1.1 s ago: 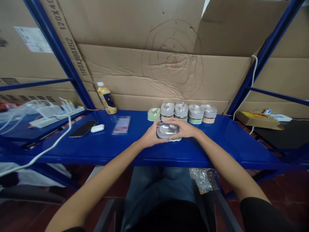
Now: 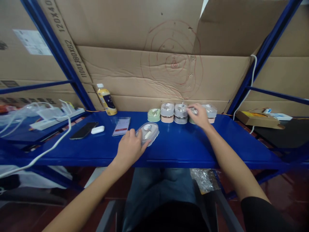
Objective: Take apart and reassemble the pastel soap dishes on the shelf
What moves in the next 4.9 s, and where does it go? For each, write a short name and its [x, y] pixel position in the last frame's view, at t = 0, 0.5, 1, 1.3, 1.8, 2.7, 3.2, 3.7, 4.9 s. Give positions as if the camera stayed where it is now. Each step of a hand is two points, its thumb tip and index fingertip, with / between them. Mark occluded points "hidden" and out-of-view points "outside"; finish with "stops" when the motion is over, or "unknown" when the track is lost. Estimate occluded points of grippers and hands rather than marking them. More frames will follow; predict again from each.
clear soap dish lid: [148, 131] [140, 116] [140, 114] [149, 102] [154, 106] [155, 106] [156, 106] [164, 110] [174, 125]
gray soap dish insert: [149, 135] [141, 120] [141, 117] [149, 105] [154, 110] [155, 109] [156, 110] [164, 114] [162, 131]
white soap dish base: hidden hidden hidden hidden hidden hidden hidden [164, 122] [163, 138]
left hand: [149, 139]/[143, 131] [146, 125]/[136, 120] [146, 121]/[132, 113] [154, 109]/[143, 104] [156, 107]/[146, 104] [154, 108]/[147, 107] [159, 114]/[152, 104] [162, 122]/[158, 106] [159, 141]/[163, 124]
right hand: [187, 110]/[187, 109] [213, 105]/[212, 107] [214, 106]/[213, 107] [218, 106]/[220, 106] [213, 107]/[215, 110] [211, 107]/[213, 110] [221, 104]/[221, 105] [174, 121]/[176, 103] [172, 135]/[171, 123]

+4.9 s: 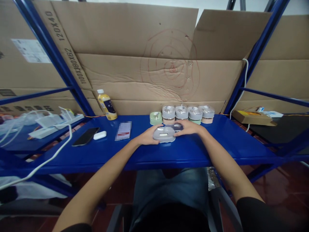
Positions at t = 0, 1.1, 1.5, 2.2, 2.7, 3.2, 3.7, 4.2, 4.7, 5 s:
clear soap dish lid: [176, 127] [180, 129] [191, 130] [184, 129] [182, 122] [170, 132] [173, 134] [226, 123] [218, 117] [215, 116]
gray soap dish insert: [164, 133] [160, 125] [158, 124] [166, 132] [168, 133] [170, 136] [173, 137] [227, 126] [217, 120] [214, 120]
white soap dish base: [166, 140] [164, 136] [163, 136] [169, 140] [169, 140] [169, 140] [174, 143] hidden hidden hidden
left hand: [161, 143]/[164, 126] [159, 126]/[160, 128] [158, 125]/[158, 126] [166, 137]/[165, 132] [168, 141]/[166, 125] [171, 145]/[167, 120] [170, 146]/[167, 123] [161, 130]/[160, 121] [158, 127]/[153, 119] [157, 125]/[148, 119]
right hand: [174, 137]/[172, 125] [176, 138]/[176, 123] [169, 145]/[167, 135] [184, 139]/[182, 123] [180, 130]/[180, 119] [169, 141]/[167, 126] [174, 144]/[172, 127] [224, 126]/[233, 121] [218, 114]/[223, 115] [214, 113]/[219, 115]

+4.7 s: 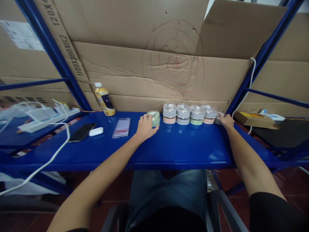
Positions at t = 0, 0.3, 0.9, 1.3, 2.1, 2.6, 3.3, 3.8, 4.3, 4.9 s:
clear soap dish lid: [219, 118] [216, 117] [209, 116] stops
gray soap dish insert: [219, 121] [216, 120] [209, 120] stops
green soap dish insert: [154, 119] [151, 119] [147, 124] [167, 133] [170, 136] [158, 119] [169, 135] [167, 136] [166, 136] [229, 129]
clear soap dish lid: [154, 116] [151, 117] [147, 120] [185, 120] [193, 127] [193, 130] [172, 132] [169, 133] [168, 134] [229, 125]
white soap dish base: hidden hidden hidden [169, 139] [170, 141] [170, 141] [170, 141] [173, 144] [170, 144] hidden
left hand: [158, 125]/[153, 117] [157, 124]/[148, 117] [153, 129]/[143, 121] [163, 140]/[165, 129] [169, 143]/[171, 136] [156, 123]/[154, 123] [170, 146]/[167, 123] [170, 147]/[166, 120] [169, 147]/[165, 121] [166, 136]/[165, 124]
right hand: [219, 114]/[225, 116] [216, 113]/[220, 116] [219, 109]/[219, 111] [180, 125]/[181, 121] [190, 133]/[190, 126] [191, 138]/[190, 126] [169, 141]/[167, 126] [164, 143]/[161, 128] [164, 142]/[162, 128] [225, 130]/[234, 123]

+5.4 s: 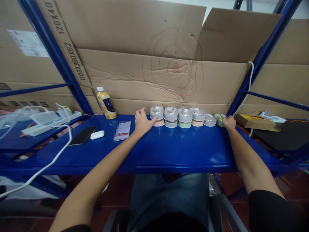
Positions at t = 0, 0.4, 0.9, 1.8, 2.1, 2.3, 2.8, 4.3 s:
clear soap dish lid: [210, 119] [206, 118] [194, 117] stops
gray soap dish insert: [210, 122] [206, 122] [194, 121] stops
green soap dish insert: [220, 121] [214, 120] [204, 120] [206, 121] stops
clear soap dish lid: [220, 118] [214, 117] [204, 117] [206, 118] stops
gray soap dish insert: [157, 114] [154, 113] [142, 112] [171, 134] [169, 140] [170, 138] [168, 127] [172, 141]
clear soap dish lid: [157, 110] [154, 109] [142, 109] [173, 129] [169, 136] [183, 126] [194, 122] [174, 136]
white soap dish base: hidden hidden hidden [172, 142] [169, 148] [171, 145] stops
pink soap dish insert: [158, 123] [155, 122] [143, 121] [141, 120] stops
clear soap dish lid: [158, 120] [155, 119] [143, 118] [141, 116] stops
gray soap dish with lid: [197, 113] [194, 113] [182, 113] stops
pink soap dish with lid: [197, 122] [194, 122] [182, 122] stops
gray soap dish with lid: [171, 113] [167, 113] [155, 112] stops
gray soap dish with lid: [171, 124] [167, 123] [155, 122] stops
gray soap dish with lid: [185, 115] [181, 114] [169, 113] stops
green soap dish with lid: [184, 124] [181, 124] [169, 123] stops
left hand: [156, 117]/[146, 108] [159, 114]/[147, 108] [148, 114]/[136, 108] [167, 139]/[170, 122] [167, 147]/[169, 128] [166, 147]/[170, 130] [163, 130]/[164, 130] [172, 153]/[172, 125]
right hand: [222, 116]/[228, 117] [216, 115]/[220, 116] [208, 115]/[210, 116] [176, 137]/[173, 120] [169, 148]/[166, 128] [178, 135]/[176, 123] [188, 125]/[189, 121] [171, 148]/[170, 129]

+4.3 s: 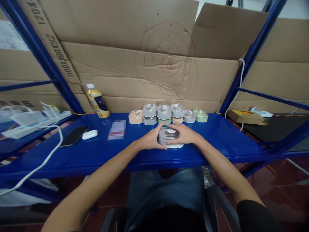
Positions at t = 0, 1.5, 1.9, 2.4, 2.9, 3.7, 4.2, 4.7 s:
gray soap dish insert: [168, 138] [166, 137] [167, 135] [202, 105] [200, 111] [204, 112] stops
clear soap dish lid: [169, 133] [167, 133] [167, 132] [202, 102] [200, 108] [204, 108] stops
white soap dish base: [174, 146] [176, 145] [169, 142] hidden hidden hidden hidden hidden
pink soap dish insert: [136, 118] [136, 118] [136, 118] [139, 117] [136, 122] [169, 134] [164, 122] [169, 133]
clear soap dish lid: [136, 114] [136, 114] [136, 114] [139, 113] [136, 119] [170, 128] [185, 116] [184, 116]
left hand: [168, 150]/[167, 122] [166, 147]/[166, 122] [166, 145]/[165, 121] [138, 119]/[139, 111] [144, 131]/[138, 124] [169, 144]/[165, 121] [161, 129]/[163, 126] [165, 138]/[166, 133]
right hand: [168, 145]/[166, 126] [167, 147]/[166, 126] [172, 147]/[167, 124] [198, 107]/[209, 104] [198, 107]/[210, 105] [171, 138]/[166, 124] [181, 121]/[182, 115] [180, 122]/[180, 113]

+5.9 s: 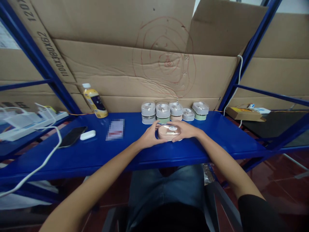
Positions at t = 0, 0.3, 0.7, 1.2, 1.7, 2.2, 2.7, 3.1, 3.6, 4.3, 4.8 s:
pink soap dish insert: [169, 133] [190, 105] [186, 104] [186, 106] [186, 108] [188, 109] [189, 109] [188, 109] [189, 109] [189, 107] [189, 107]
clear soap dish lid: [169, 129] [191, 101] [187, 101] [186, 103] [187, 105] stops
left hand: [167, 141]/[162, 121] [164, 133]/[160, 120] [163, 132]/[160, 121] [163, 132]/[161, 125] [163, 132]/[161, 125] [163, 132]/[161, 126] [163, 133]/[162, 126] [163, 133]/[161, 126] [163, 134]/[162, 127] [163, 134]/[161, 127] [159, 125]/[159, 120]
right hand: [173, 142]/[166, 122] [185, 111]/[192, 100] [184, 105]/[192, 100] [182, 108]/[190, 101] [185, 114]/[190, 103] [191, 114]/[189, 104] [189, 110]/[190, 105] [191, 109]/[191, 106] [191, 111]/[191, 106] [176, 117]/[174, 106] [181, 120]/[180, 105]

